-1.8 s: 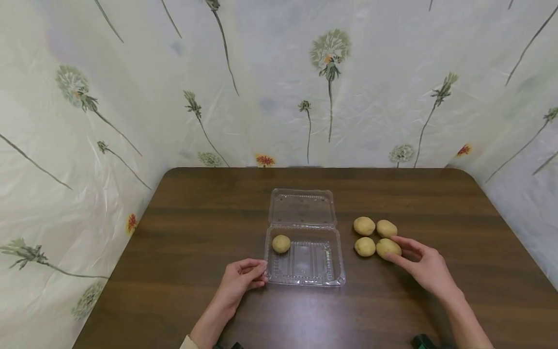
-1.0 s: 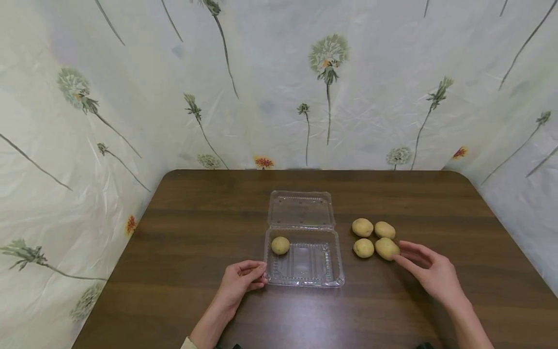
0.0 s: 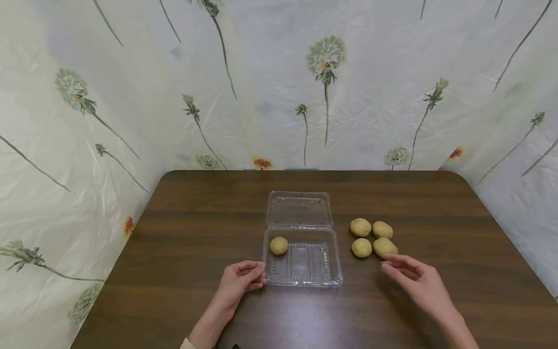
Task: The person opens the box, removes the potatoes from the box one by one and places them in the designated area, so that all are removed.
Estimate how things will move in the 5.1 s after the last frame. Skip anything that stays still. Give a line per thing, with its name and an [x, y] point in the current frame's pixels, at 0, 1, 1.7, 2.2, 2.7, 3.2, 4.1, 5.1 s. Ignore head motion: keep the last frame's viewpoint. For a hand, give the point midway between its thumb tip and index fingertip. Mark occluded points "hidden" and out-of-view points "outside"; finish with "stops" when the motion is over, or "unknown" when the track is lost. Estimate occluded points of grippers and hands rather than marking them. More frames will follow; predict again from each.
right hand: [391, 257] [362, 263] [353, 260] [347, 258] [340, 255] [327, 249] [306, 245] [292, 242]

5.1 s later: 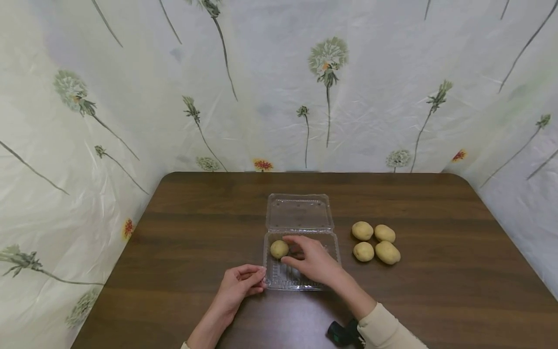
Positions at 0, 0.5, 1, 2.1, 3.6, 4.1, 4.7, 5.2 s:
small round yellow potato: [279, 249] [279, 252] [279, 257] [280, 259] [293, 261] [304, 262] [313, 264] [315, 265]
right hand: [293, 245] [292, 246] [286, 251] [287, 255] [300, 258] [310, 258] [320, 259] [322, 261]

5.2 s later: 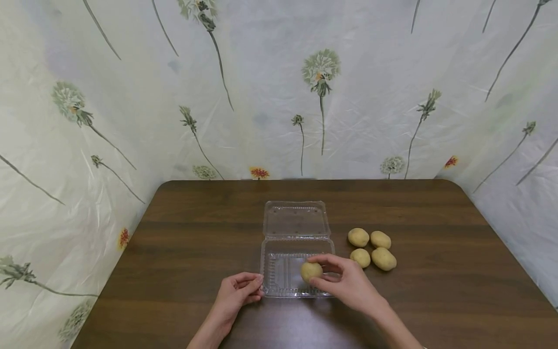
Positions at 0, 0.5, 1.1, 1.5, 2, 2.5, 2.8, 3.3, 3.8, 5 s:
small round yellow potato: [311, 271] [316, 274] [325, 274] [332, 272] [341, 273] [351, 273] [353, 275] [355, 279] [362, 281] [371, 277]
right hand: [318, 267] [322, 269] [332, 270] [339, 268] [349, 268] [359, 268] [361, 269] [362, 272] [367, 275] [375, 270]

